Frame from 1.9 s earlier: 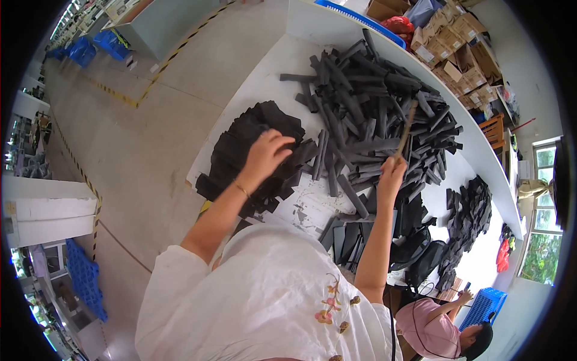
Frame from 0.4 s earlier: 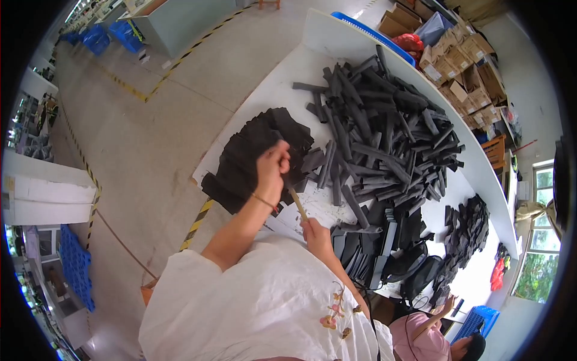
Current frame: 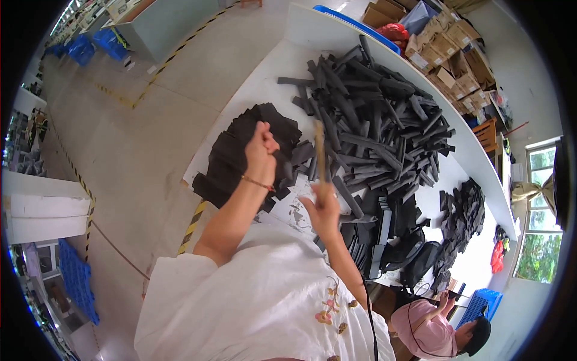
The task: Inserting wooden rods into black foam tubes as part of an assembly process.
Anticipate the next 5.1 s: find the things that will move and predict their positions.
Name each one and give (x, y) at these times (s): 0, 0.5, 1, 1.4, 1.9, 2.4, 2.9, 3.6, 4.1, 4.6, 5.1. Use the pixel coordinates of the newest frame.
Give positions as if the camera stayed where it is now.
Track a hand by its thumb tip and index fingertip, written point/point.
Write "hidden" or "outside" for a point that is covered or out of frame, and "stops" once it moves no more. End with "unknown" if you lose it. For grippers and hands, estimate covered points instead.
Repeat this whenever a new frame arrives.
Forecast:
wooden stick with hooked tip: (320, 155) (345, 119) (377, 110) (385, 120) (327, 167) (289, 184) (273, 176) (286, 152) (281, 166) (294, 200) (290, 201)
black foam tube: (282, 162) (320, 171) (338, 175) (340, 171) hidden hidden hidden hidden hidden hidden hidden
black foam tube: hidden hidden hidden hidden hidden (251, 154) (269, 172) (286, 155) (277, 160) (276, 158) (270, 153)
left hand: (258, 122)/(267, 126) (329, 179)/(326, 186) (335, 158)/(336, 159) (306, 147)/(309, 154) (248, 162)/(249, 161) (254, 161)/(255, 157) (249, 149)/(264, 141) (287, 159)/(293, 157) (281, 155)/(286, 153) (275, 134)/(283, 139) (268, 126)/(274, 133)
right hand: (302, 198)/(312, 188) (339, 158)/(338, 163) (359, 147)/(352, 158) (361, 152)/(362, 154) (331, 189)/(335, 180) (313, 206)/(314, 198) (288, 194)/(282, 194) (294, 187)/(293, 196) (288, 197)/(287, 201) (307, 233)/(309, 235) (311, 237)/(310, 243)

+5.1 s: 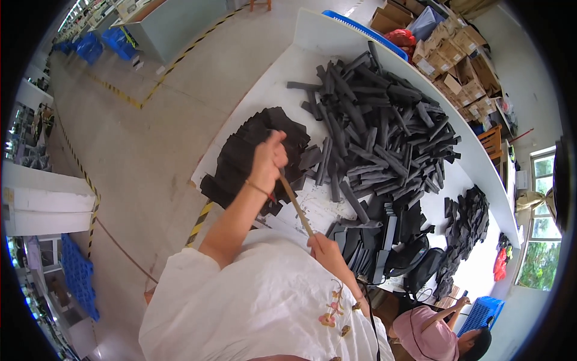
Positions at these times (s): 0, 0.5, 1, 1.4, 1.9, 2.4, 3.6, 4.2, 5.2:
wooden stick with hooked tip: (296, 204) (280, 171) (267, 179) (355, 132) (384, 126) (417, 154) (300, 185) (291, 159) (293, 176)
black foam tube: (276, 157) (291, 172) (275, 179) (331, 180) (350, 180) (365, 175) stops
black foam tube: hidden hidden hidden hidden hidden hidden (268, 152) (289, 165) (291, 165)
left hand: (275, 130)/(280, 137) (271, 133)/(272, 141) (269, 139)/(271, 134) (329, 192)/(324, 202) (341, 165)/(343, 163) (302, 184)/(305, 181) (278, 155)/(277, 154) (287, 158)/(295, 159) (294, 146)/(297, 149)
right hand: (316, 240)/(315, 246) (294, 221)/(298, 218) (281, 218)/(284, 212) (354, 166)/(356, 169) (369, 166)/(363, 173) (390, 169)/(392, 170) (320, 211)/(320, 206) (305, 195)/(306, 185) (304, 211)/(302, 211)

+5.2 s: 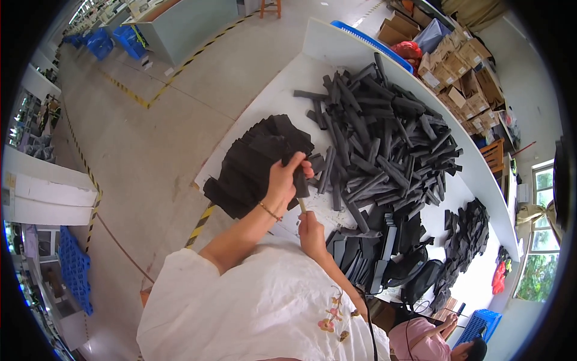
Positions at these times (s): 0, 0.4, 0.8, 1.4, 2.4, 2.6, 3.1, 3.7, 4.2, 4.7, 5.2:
wooden stick with hooked tip: (297, 183) (311, 216) (308, 212) (294, 161) (368, 143) (424, 158) (323, 188) (298, 168) (299, 173) (307, 226) (344, 160)
black foam tube: (296, 171) (296, 176) (289, 173) (313, 180) (328, 191) (362, 177) hidden hidden hidden hidden hidden
black foam tube: hidden hidden hidden hidden hidden hidden (285, 152) (300, 172) (299, 174) (279, 172) (312, 180)
left hand: (299, 153)/(302, 156) (300, 147)/(305, 154) (288, 154)/(295, 158) (308, 151)/(303, 160) (331, 195)/(325, 204) (320, 209)/(317, 215) (293, 154)/(294, 152) (300, 151)/(291, 137) (298, 157)/(302, 158) (276, 133)/(279, 137) (298, 145)/(301, 154)
right hand: (306, 217)/(304, 217) (321, 248)/(321, 252) (325, 246)/(323, 252) (305, 203)/(308, 199) (341, 181)/(343, 189) (393, 172)/(390, 180) (344, 214)/(342, 209) (318, 200)/(315, 190) (308, 209)/(307, 204) (326, 262)/(325, 266) (321, 187)/(324, 187)

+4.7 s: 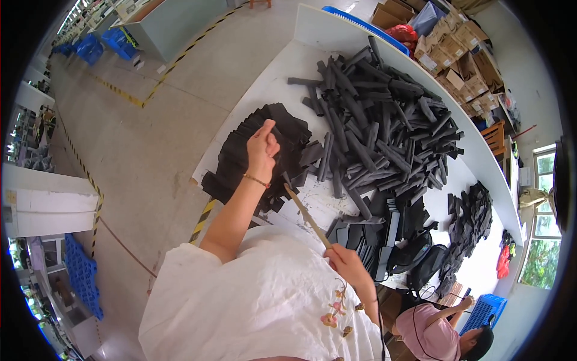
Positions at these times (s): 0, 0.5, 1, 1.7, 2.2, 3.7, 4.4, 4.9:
wooden stick with hooked tip: (307, 217) (342, 146) (423, 123) (357, 130) (378, 121) (301, 164) (314, 201) (307, 205)
black foam tube: (276, 162) (310, 168) (358, 175) (330, 180) (348, 169) (356, 139) stops
black foam tube: hidden hidden hidden hidden hidden (301, 172) (302, 169) (292, 160)
left hand: (270, 123)/(273, 126) (293, 134)/(297, 142) (334, 209)/(326, 222) (327, 154)/(332, 158) (290, 136)/(289, 136) (297, 155)/(304, 157) (297, 137)/(307, 147) (293, 139)/(300, 144)
right hand: (328, 252)/(328, 256) (319, 175)/(322, 176) (392, 145)/(386, 151) (339, 172)/(339, 174) (363, 162)/(363, 161) (315, 199)/(313, 191) (325, 235)/(323, 238) (319, 240)/(319, 244)

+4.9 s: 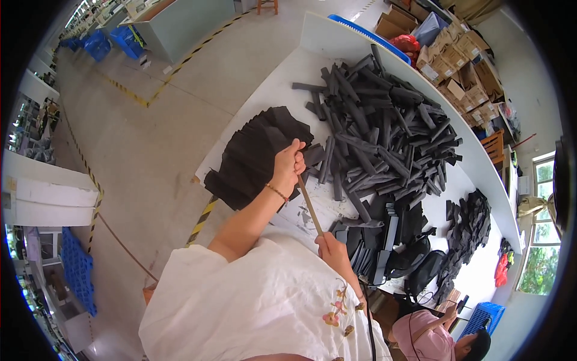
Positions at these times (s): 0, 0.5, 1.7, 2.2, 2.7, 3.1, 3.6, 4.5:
wooden stick with hooked tip: (308, 204) (307, 207) (339, 140) (392, 140) (316, 197) (312, 181) (297, 162) (314, 203)
black foam tube: (296, 161) (291, 163) (326, 178) (368, 170) stops
black foam tube: hidden hidden hidden hidden (279, 153) (308, 178) (299, 172) (275, 151)
left hand: (298, 140)/(304, 146) (286, 126)/(296, 134) (325, 162)/(326, 167) (299, 146)/(301, 141) (282, 164)/(284, 161) (309, 188)/(312, 184) (296, 154)/(302, 155) (260, 116)/(274, 122)
right hand: (320, 239)/(319, 243) (318, 246)/(317, 249) (330, 186)/(327, 189) (380, 171)/(388, 168) (339, 225)/(340, 219) (321, 203)/(322, 191) (310, 202)/(308, 191) (330, 243)/(323, 241)

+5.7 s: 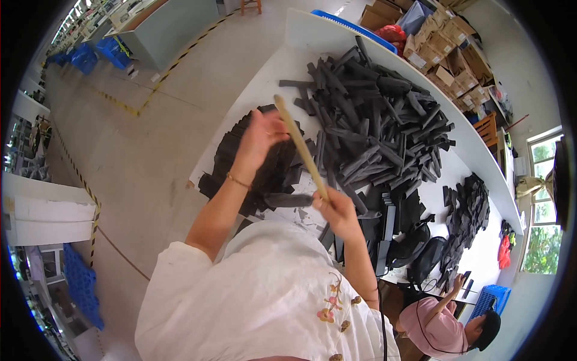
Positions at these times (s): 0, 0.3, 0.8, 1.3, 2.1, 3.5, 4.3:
wooden stick with hooked tip: (301, 148) (367, 121) (393, 121) (339, 159) (344, 177) (307, 179) (317, 209)
black foam tube: (288, 200) (308, 175) (334, 172) hidden hidden hidden hidden
black foam tube: hidden hidden hidden hidden (317, 151) (307, 170) (301, 167)
left hand: (267, 112)/(283, 115) (315, 179)/(317, 180) (320, 197)/(315, 209) (276, 130)/(275, 127) (312, 157)/(309, 154) (308, 150)/(312, 150) (288, 145)/(302, 159)
right hand: (314, 203)/(313, 203) (343, 165)/(341, 165) (366, 146)/(362, 155) (349, 190)/(347, 186) (360, 208)/(361, 201) (319, 212)/(318, 206) (335, 244)/(330, 243)

